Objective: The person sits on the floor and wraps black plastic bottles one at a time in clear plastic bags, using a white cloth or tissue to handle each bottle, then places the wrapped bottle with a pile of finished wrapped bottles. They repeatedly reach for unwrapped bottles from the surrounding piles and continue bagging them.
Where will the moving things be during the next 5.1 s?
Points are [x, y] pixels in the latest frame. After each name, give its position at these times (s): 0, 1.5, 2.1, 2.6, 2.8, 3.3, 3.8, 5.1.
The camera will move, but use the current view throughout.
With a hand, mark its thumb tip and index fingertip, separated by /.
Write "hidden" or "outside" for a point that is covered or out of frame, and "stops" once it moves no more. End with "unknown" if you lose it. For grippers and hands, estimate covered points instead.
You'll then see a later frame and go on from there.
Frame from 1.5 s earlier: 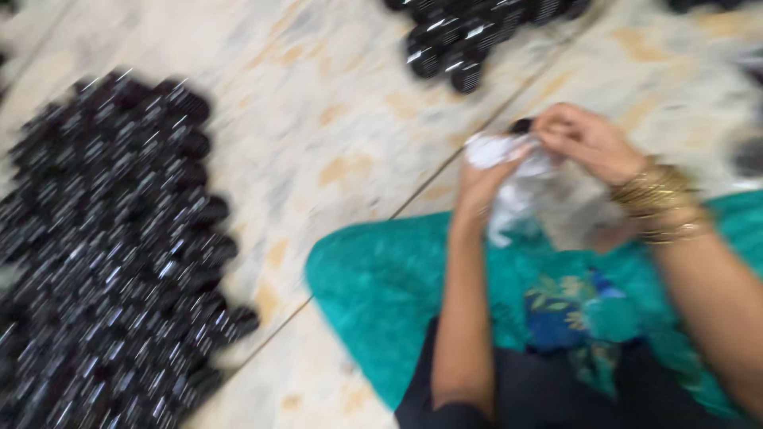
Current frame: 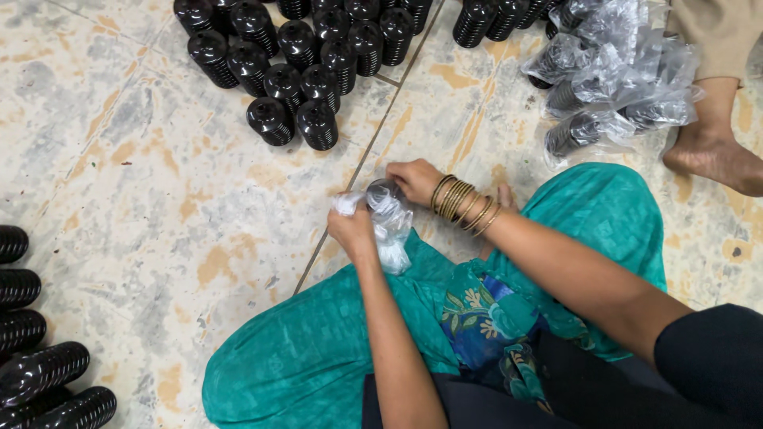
bunch of white plastic bags: [379, 236] [379, 246] [372, 236] [367, 221] [368, 215] [387, 212] [372, 218] [387, 229]
black ribbed plastic bottle: [383, 195] [402, 194] [483, 128] [529, 91] stops
black ribbed plastic bottle: [473, 23] [473, 23] [473, 23] [420, 67] [382, 146] [397, 160] stops
clear plastic bag: [389, 207] [399, 201] [481, 130] [534, 83] stops
clear plastic bag: hidden hidden hidden hidden hidden hidden [389, 203] [422, 177]
left hand: [361, 196]/[354, 193] [376, 218]/[349, 215] [341, 192]/[355, 197] [330, 187]/[343, 183] [333, 186]/[350, 180] [356, 182]/[364, 180] [362, 182]/[353, 191] [387, 197]/[386, 187]
right hand: [393, 182]/[388, 180] [384, 206]/[372, 179] [488, 40]/[503, 4] [409, 96]/[412, 52] [383, 172]/[375, 133] [391, 164]/[398, 171] [383, 184]/[381, 184] [408, 137]/[401, 139]

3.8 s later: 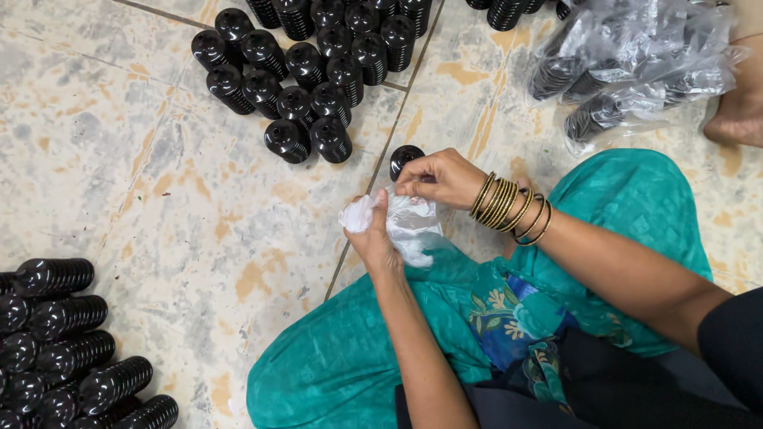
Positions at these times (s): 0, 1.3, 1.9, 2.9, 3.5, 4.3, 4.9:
bunch of white plastic bags: [396, 225] [413, 235] [406, 230] [405, 249] [396, 236] [402, 248] [409, 254]
clear plastic bag: [411, 210] [444, 179] [407, 196] [427, 196] [418, 198] [408, 205] [405, 211]
left hand: [383, 191]/[375, 201] [410, 203]/[408, 192] [382, 186]/[380, 188] [402, 217]/[399, 212] [383, 213]/[377, 201] [371, 205]/[373, 207] [390, 223]/[378, 220]
right hand: [402, 192]/[400, 191] [426, 140]/[419, 142] [410, 170]/[401, 168] [426, 180]/[408, 172] [412, 181]/[386, 169] [414, 197]/[404, 189] [417, 195]/[413, 176]

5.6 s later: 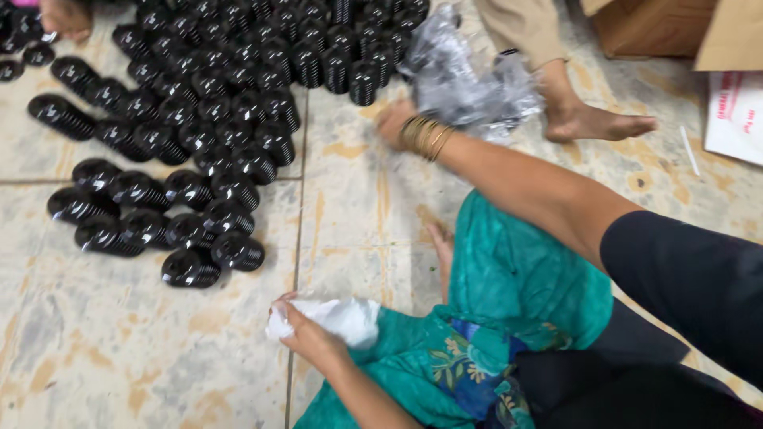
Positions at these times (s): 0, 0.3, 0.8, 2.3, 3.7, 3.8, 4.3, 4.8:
bunch of white plastic bags: [334, 321] [338, 307] [342, 292] [343, 309] [347, 307] [345, 308] [339, 313] [353, 315]
black ribbed plastic bottle: [364, 83] [364, 83] [307, 179] [307, 288] stops
clear plastic bag: [371, 208] [384, 174] [406, 115] stops
clear plastic bag: hidden hidden hidden [342, 278] [353, 266] [351, 268] [341, 277] [342, 275]
left hand: [282, 304]/[296, 298] [292, 291]/[294, 283] [306, 286]/[309, 269] [314, 282]/[311, 280] [314, 274]/[312, 277] [311, 275]/[309, 279] [300, 278]/[303, 282] [308, 280]/[308, 279]
right hand: [390, 135]/[386, 130] [318, 118]/[309, 90] [314, 189]/[299, 163] [338, 269]/[335, 265] [346, 241]/[320, 237] [343, 245]/[317, 239] [334, 251]/[311, 250] [339, 255]/[321, 255]

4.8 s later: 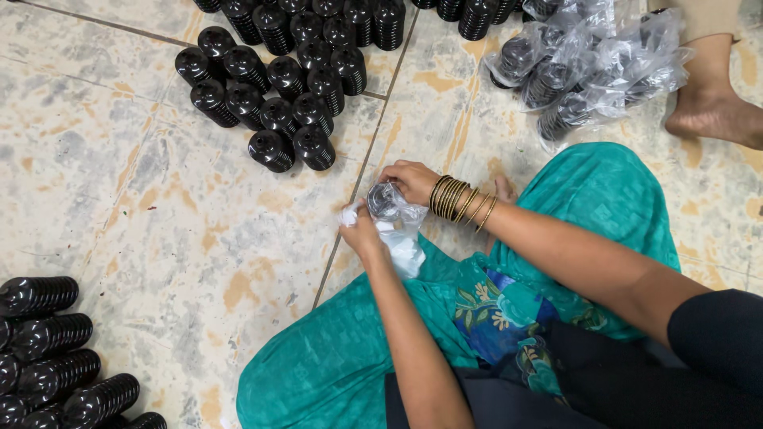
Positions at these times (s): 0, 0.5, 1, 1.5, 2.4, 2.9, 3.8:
bunch of white plastic bags: [393, 244] [394, 254] [393, 250] [381, 251] [384, 233] [386, 219] [385, 219]
black ribbed plastic bottle: [476, 18] [476, 18] [476, 18] [476, 18] [478, 5] [390, 138] [383, 161]
clear plastic bag: [395, 206] [393, 210] [380, 196] [392, 209] hidden hidden hidden
left hand: [363, 199]/[363, 199] [374, 224]/[360, 217] [367, 210]/[361, 211] [378, 225]/[362, 220] [346, 201]/[358, 198] [344, 197]/[364, 188] [360, 189]/[361, 184]
right hand: [397, 186]/[382, 181] [396, 193]/[387, 184] [401, 186]/[395, 182] [386, 184]/[379, 165] [460, 24]/outside [394, 159]/[383, 130] [379, 196]/[388, 186]

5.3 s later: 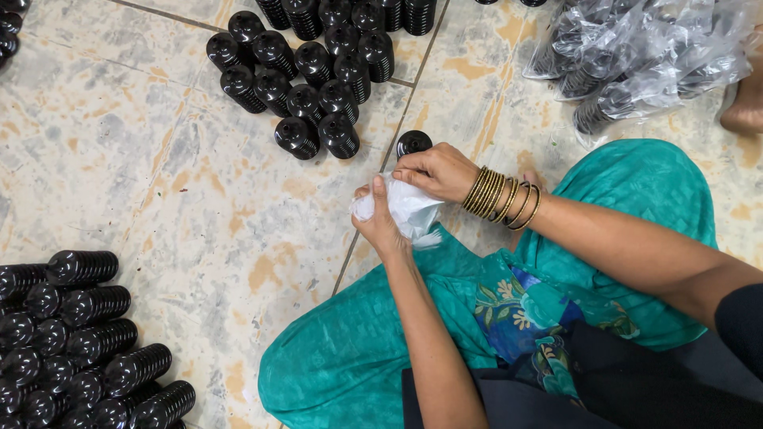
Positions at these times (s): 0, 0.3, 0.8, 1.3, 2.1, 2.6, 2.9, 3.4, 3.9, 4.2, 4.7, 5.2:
bunch of white plastic bags: [403, 210] [404, 209] [403, 210] [412, 217] [423, 222] [416, 221] [414, 225] [410, 231] [413, 242] [418, 246] [407, 237] [420, 223]
left hand: [375, 178]/[375, 188] [380, 176]/[380, 187] [375, 179]/[379, 187] [382, 183]/[388, 191] [392, 182]/[384, 180] [382, 177]/[380, 187] [377, 180]/[377, 193] [372, 190]/[375, 201] [378, 204]/[378, 207] [390, 220]/[375, 220] [370, 193]/[382, 200] [390, 189]/[394, 186]
right hand: [399, 177]/[400, 175] [403, 175]/[402, 172] [397, 185]/[396, 177] [403, 173]/[403, 170] [423, 152]/[398, 144] [415, 162]/[384, 154] [411, 170]/[383, 165] [404, 177]/[385, 175] [404, 188]/[396, 182] [411, 177]/[398, 164] [446, 87]/[461, 81] [386, 84]/[369, 41]

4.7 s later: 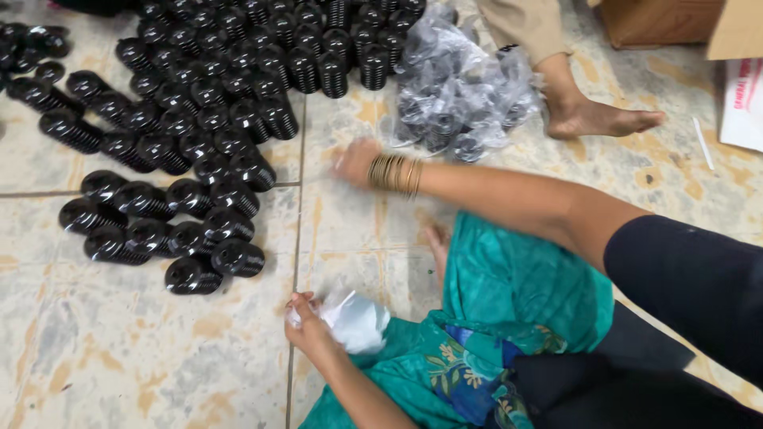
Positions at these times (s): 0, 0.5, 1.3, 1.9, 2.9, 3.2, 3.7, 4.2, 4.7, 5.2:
bunch of white plastic bags: [348, 322] [352, 307] [340, 299] [351, 305] [358, 322] [356, 326] [355, 315] [361, 322] [365, 320] [346, 303]
black ribbed plastic bottle: [252, 169] [253, 173] [316, 278] [290, 319] [290, 319] [290, 319] [290, 319] [323, 299] [334, 285] hidden
clear plastic bag: hidden hidden hidden [337, 278] [343, 290] [340, 294] [334, 282] [334, 287] [333, 284] hidden
left hand: [295, 293]/[310, 295] [310, 286]/[315, 280] [304, 277]/[302, 283] [312, 279]/[311, 282] [313, 293]/[293, 288] [309, 292]/[298, 283] [304, 285]/[308, 284] [325, 304]/[316, 300] [324, 301]/[312, 309] [291, 295]/[305, 293]
right hand: [332, 172]/[344, 161] [273, 189]/[242, 158] [335, 271]/[315, 258] [328, 275]/[334, 276] [335, 259]/[301, 253] [328, 269]/[299, 268] [331, 261]/[316, 260] [333, 269]/[314, 264] [319, 270]/[306, 255] [361, 165]/[363, 159]

